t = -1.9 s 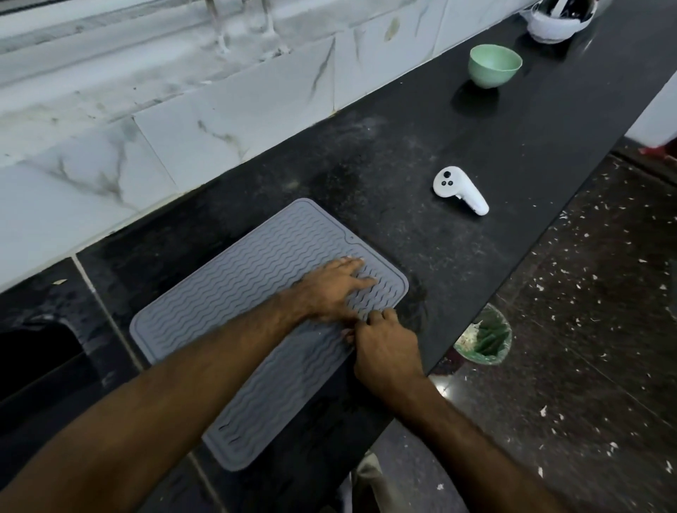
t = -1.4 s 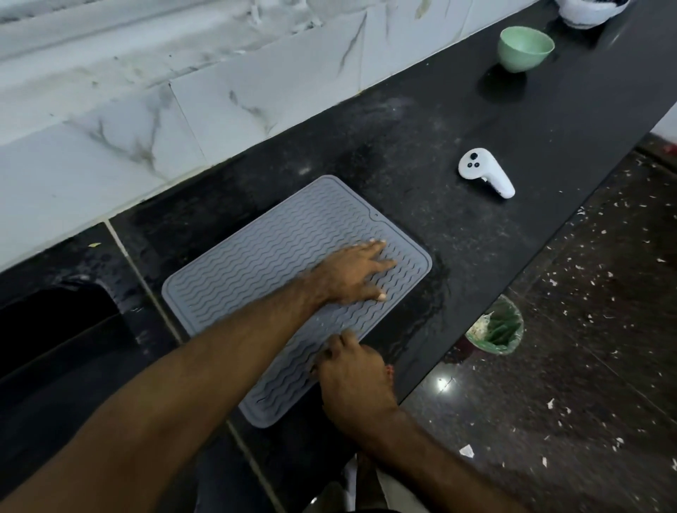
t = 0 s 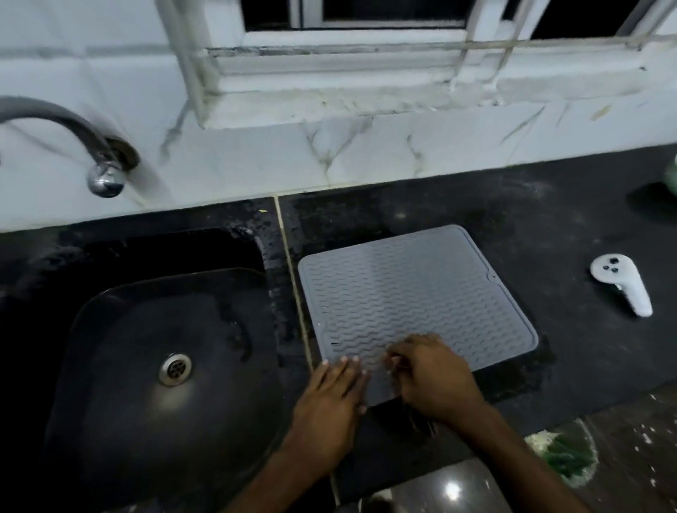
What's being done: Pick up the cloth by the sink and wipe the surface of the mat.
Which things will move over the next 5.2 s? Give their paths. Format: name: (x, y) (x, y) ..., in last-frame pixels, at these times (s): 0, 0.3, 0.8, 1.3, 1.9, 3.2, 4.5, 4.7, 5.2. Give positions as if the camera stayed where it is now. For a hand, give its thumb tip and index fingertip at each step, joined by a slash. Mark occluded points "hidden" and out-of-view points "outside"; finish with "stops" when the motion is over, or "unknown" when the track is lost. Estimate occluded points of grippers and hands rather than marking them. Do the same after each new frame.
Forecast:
red checkered cloth: (406, 383) (362, 362) (374, 385) (373, 365) (351, 360) (351, 320) (334, 306) (323, 284) (328, 291)
left hand: (363, 429)/(367, 390) (378, 472)/(374, 419) (451, 441)/(399, 407) (436, 403)/(396, 388) (404, 361)/(358, 351) (400, 353)/(351, 351) (375, 332)/(337, 335) (374, 330)/(337, 333) (373, 319)/(339, 327)
right hand: (398, 365)/(387, 354) (353, 355)/(336, 356) (366, 378)/(344, 395) (350, 374)/(332, 391) (341, 355)/(333, 387) (333, 328)/(318, 346) (329, 309)/(312, 319) (321, 283)/(299, 285) (324, 294)/(304, 298)

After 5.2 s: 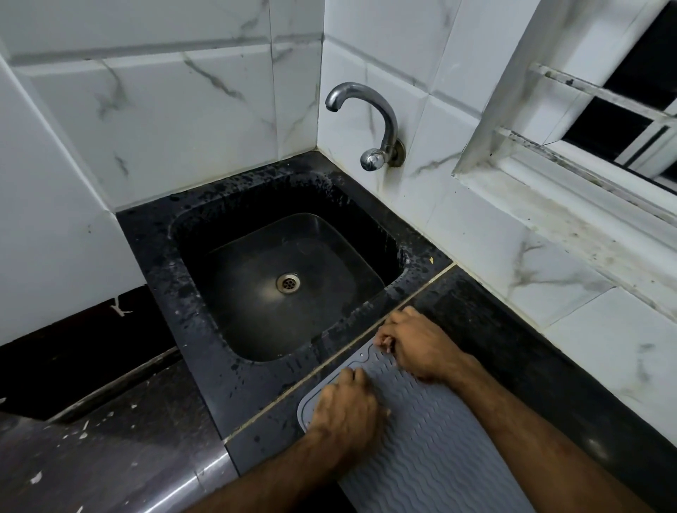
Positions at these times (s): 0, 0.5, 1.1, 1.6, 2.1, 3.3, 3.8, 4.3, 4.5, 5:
red checkered cloth: (392, 347) (413, 327) (416, 349) (454, 367) (465, 380) outside outside outside outside outside
left hand: (390, 405)/(367, 376) (396, 404)/(388, 359) (396, 406)/(389, 359) (393, 400)/(387, 359) (391, 384)/(379, 378) (402, 394)/(385, 384) (410, 397)/(389, 385) (410, 397)/(392, 386) (404, 397)/(391, 385) (390, 401)/(373, 387)
right hand: (387, 345)/(374, 330) (411, 329)/(397, 317) (405, 336)/(402, 315) (439, 345)/(442, 330) (454, 367)/(453, 354) (597, 492)/(592, 503) outside outside outside outside

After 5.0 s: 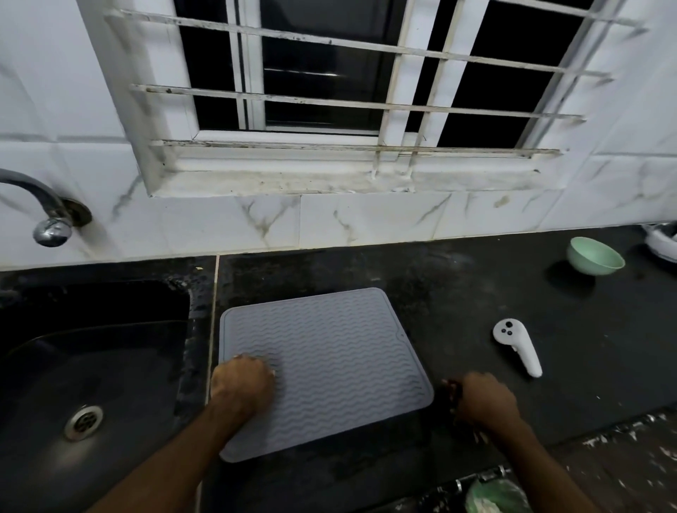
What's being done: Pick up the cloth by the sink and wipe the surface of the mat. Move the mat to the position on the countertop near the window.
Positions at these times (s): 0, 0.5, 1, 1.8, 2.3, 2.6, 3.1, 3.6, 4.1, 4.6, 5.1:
gray ribbed silicone mat: (317, 365) (320, 366) (322, 368) (322, 329) (311, 302) (309, 306) (310, 302) (309, 295) (310, 290) (311, 285) (313, 284)
left hand: (271, 366)/(253, 375) (236, 347)/(222, 347) (238, 332)/(234, 351) (216, 273)/(222, 277) (222, 248)/(222, 251) (228, 259)/(225, 262) (229, 257)/(222, 262) (231, 271)/(224, 271) (234, 319)/(227, 320) (228, 325)/(225, 316) (237, 326)/(243, 323)
right hand: (453, 396)/(458, 395) (410, 343)/(412, 343) (389, 315)/(391, 320) (390, 254)/(389, 254) (368, 234)/(368, 235) (360, 245)/(361, 245) (360, 239)/(362, 240) (375, 260)/(378, 259) (387, 311)/(390, 315) (394, 308)/(398, 308) (366, 311)/(362, 309)

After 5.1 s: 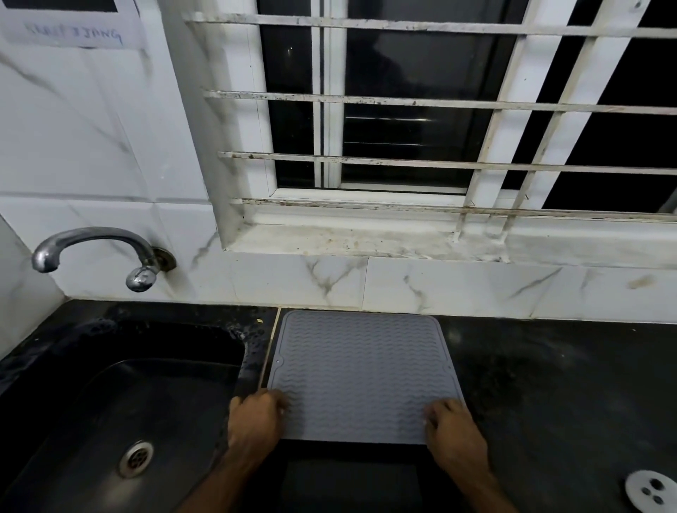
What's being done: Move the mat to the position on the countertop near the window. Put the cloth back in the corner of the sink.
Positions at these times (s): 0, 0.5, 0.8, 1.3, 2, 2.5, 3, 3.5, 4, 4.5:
red checkered cloth: hidden hidden hidden outside (482, 490) (353, 417) (270, 394) (191, 381) (48, 405) (7, 315)
left hand: (279, 402)/(286, 398) (287, 427)/(288, 420) (322, 463)/(319, 441) outside (464, 451)/(463, 439) (331, 383)/(336, 365) (244, 380)/(247, 370) (152, 376)/(156, 370) outside/(10, 393) outside
right hand: (429, 413)/(425, 407) (428, 433)/(426, 407) (473, 474)/(468, 448) outside outside/(492, 460) (353, 408)/(344, 378) (281, 355)/(272, 349) (219, 340)/(217, 325) (87, 383)/(92, 366) (35, 287)/(28, 286)

